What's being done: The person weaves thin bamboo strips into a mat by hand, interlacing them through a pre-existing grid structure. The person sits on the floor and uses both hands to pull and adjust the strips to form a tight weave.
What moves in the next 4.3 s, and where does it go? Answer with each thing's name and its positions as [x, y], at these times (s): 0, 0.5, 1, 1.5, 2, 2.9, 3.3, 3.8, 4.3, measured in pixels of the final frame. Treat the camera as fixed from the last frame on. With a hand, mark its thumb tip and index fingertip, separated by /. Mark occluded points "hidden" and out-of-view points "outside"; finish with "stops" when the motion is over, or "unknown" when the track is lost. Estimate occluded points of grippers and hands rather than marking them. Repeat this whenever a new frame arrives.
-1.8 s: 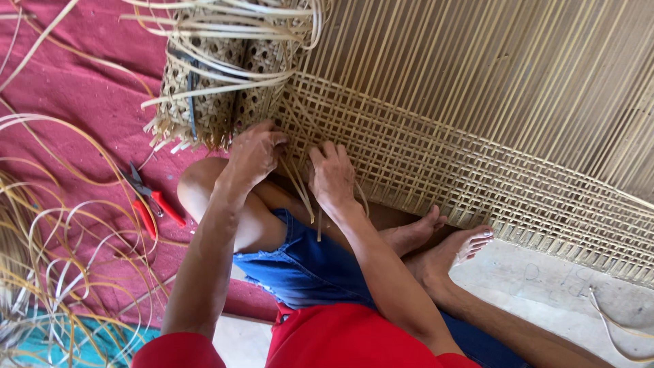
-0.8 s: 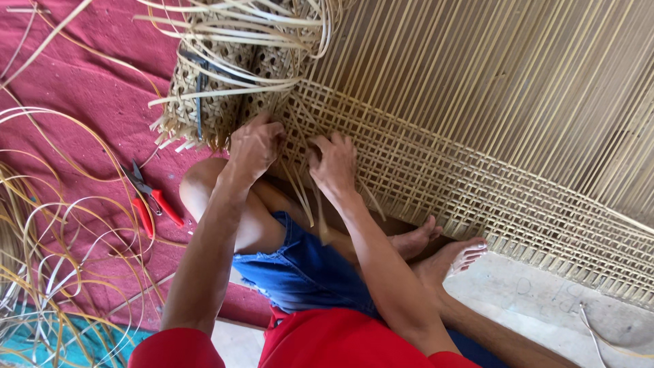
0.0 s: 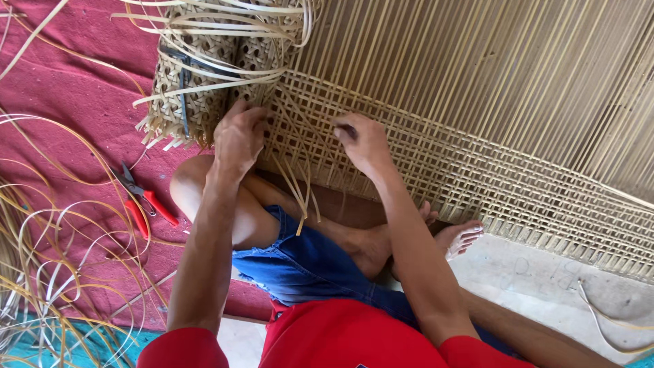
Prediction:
thin tan bamboo strip: hidden hidden hidden hidden [317, 156] [327, 163] [275, 121] [268, 111] [265, 111]
left hand: [261, 123]/[269, 116] [303, 157]/[307, 160] [322, 163]/[321, 157] [322, 162]/[322, 156] [317, 161]/[321, 156] [308, 161]/[301, 163] [261, 128]/[252, 133] [252, 113]/[251, 117] [252, 108]/[250, 115]
right hand: [338, 129]/[333, 123] [339, 168]/[342, 160] [348, 192]/[356, 178] [360, 188]/[368, 176] [342, 182]/[352, 169] [346, 170]/[345, 167] [287, 122]/[289, 124] [279, 108]/[285, 115] [272, 114]/[287, 115]

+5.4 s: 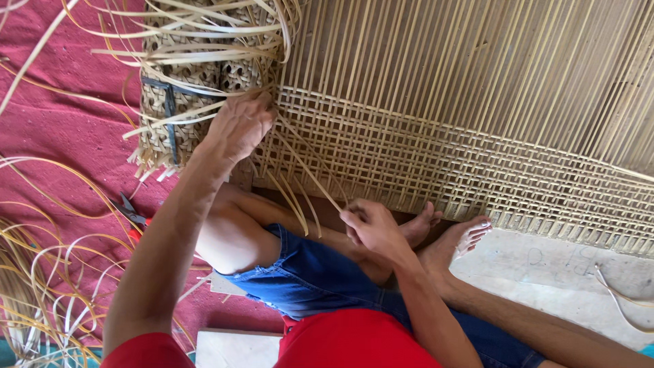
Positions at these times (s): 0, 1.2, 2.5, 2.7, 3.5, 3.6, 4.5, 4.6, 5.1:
thin tan bamboo strip: [309, 172] [291, 154] [292, 150] [304, 168] [288, 162] [283, 164] [289, 164] [300, 170] [321, 195]
left hand: [265, 111]/[267, 122] [273, 156]/[268, 160] [272, 133]/[270, 142] [266, 129]/[268, 142] [274, 168]/[267, 173] [268, 167]/[264, 165] [276, 156]/[268, 160] [284, 155]/[284, 155] [300, 162]/[297, 166]
right hand: [341, 214]/[341, 220] [311, 160]/[311, 160] [298, 162]/[300, 160] [318, 182]/[317, 189] [306, 167]/[306, 172] [299, 164]/[303, 181] [299, 169]/[301, 166] [308, 177]/[309, 175] [336, 227]/[339, 225]

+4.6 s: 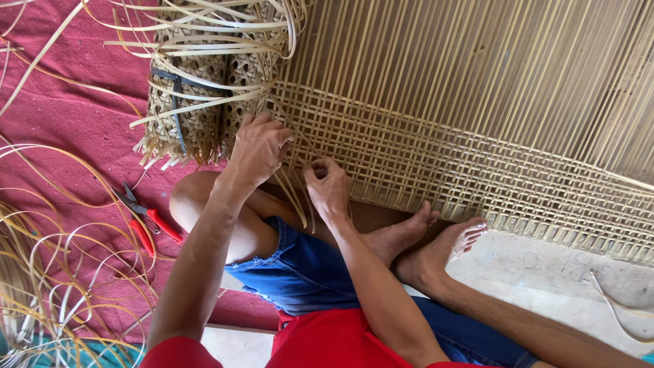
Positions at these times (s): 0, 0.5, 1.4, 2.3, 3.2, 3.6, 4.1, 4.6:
thin tan bamboo strip: [300, 162] [320, 186] [293, 167] [299, 171] [305, 175] [312, 178] [310, 180] [325, 202]
thin tan bamboo strip: [302, 138] [302, 138] [302, 138] [302, 138] [302, 138] [302, 138] [302, 138] [335, 170]
left hand: [285, 146]/[286, 146] [301, 154]/[298, 157] [287, 172]/[283, 170] [290, 167]/[280, 170] [293, 164]/[284, 167] [295, 170]/[295, 175] [298, 165]/[297, 173] [336, 156]/[335, 157]
right hand: [308, 168]/[309, 167] [334, 217]/[336, 216] [302, 165]/[316, 174] [301, 190]/[315, 174] [309, 185]/[315, 176] [316, 182]/[324, 184] [314, 190]/[321, 198] [364, 225]/[369, 225]

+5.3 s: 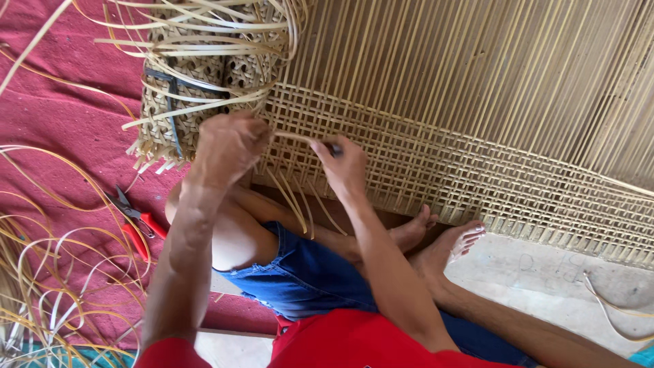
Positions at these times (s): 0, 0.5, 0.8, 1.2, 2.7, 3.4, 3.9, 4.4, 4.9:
thin tan bamboo strip: [293, 136] [258, 106] [252, 112] [268, 109] [322, 182] [298, 139] [269, 121] [263, 123] [296, 136]
left hand: [273, 132]/[263, 140] [243, 108]/[235, 105] [238, 112]/[235, 110] [256, 107]/[252, 109] [279, 114]/[278, 123] [280, 136]/[274, 145] [248, 117]/[250, 117] [249, 120]/[246, 118] [279, 116]/[276, 119]
right hand: [317, 142]/[320, 141] [276, 106]/[285, 115] [269, 119]/[275, 130] [280, 115]/[286, 114] [356, 241]/[347, 238] [322, 144]/[321, 147] [284, 124]/[295, 142] [277, 141]/[293, 129] [304, 139]/[307, 138]

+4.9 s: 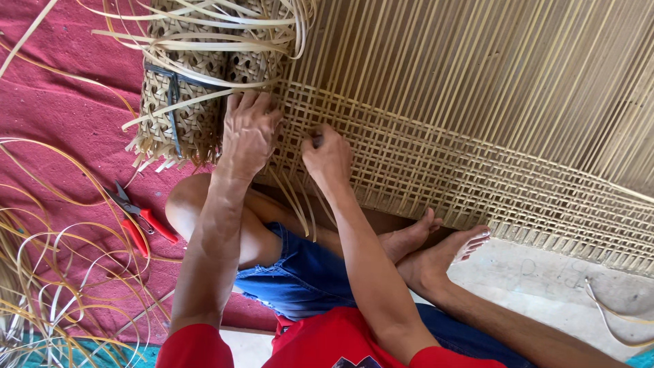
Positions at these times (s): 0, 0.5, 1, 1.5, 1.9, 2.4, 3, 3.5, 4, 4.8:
thin tan bamboo strip: [298, 135] [333, 184] [339, 185] [289, 139] [285, 139] [295, 143] [307, 151] [326, 179] [337, 193] [299, 168]
left hand: [281, 116]/[278, 118] [284, 115]/[287, 127] [324, 183]/[315, 184] [274, 138]/[274, 136] [273, 132]/[272, 138] [273, 131]/[270, 139] [296, 143]/[288, 149] [290, 136]/[294, 144] [323, 185]/[317, 183] [282, 156]/[279, 155]
right hand: [307, 138]/[310, 136] [362, 227]/[373, 245] [358, 191]/[360, 205] [305, 140]/[315, 157] [290, 170]/[298, 137] [296, 166]/[311, 146] [320, 157]/[321, 151] [336, 194]/[335, 211] [352, 198]/[352, 203] [309, 179]/[320, 164]

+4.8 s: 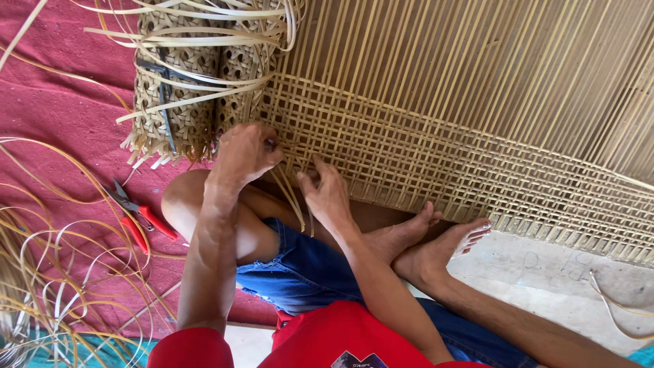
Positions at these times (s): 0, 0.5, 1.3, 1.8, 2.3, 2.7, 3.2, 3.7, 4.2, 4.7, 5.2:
thin tan bamboo strip: [294, 162] [313, 161] [337, 199] [308, 172] [311, 172] [311, 173] [312, 172] [320, 175] [329, 183] [336, 204] hidden
left hand: [278, 150]/[274, 150] [301, 149]/[298, 151] [325, 195]/[320, 192] [299, 179]/[302, 178] [295, 170]/[299, 174] [293, 170]/[297, 171] [292, 168]/[297, 165] [301, 169]/[302, 175] [313, 173]/[317, 176] [294, 163]/[299, 160] [289, 161]/[297, 167]
right hand: [304, 173]/[316, 158] [317, 167]/[322, 163] [351, 206]/[349, 207] [320, 166]/[337, 179] [320, 194]/[329, 174] [317, 199]/[331, 167] [322, 199]/[328, 174] [329, 181]/[335, 173] [336, 185]/[333, 179] [359, 187]/[362, 183] [330, 175]/[333, 172]

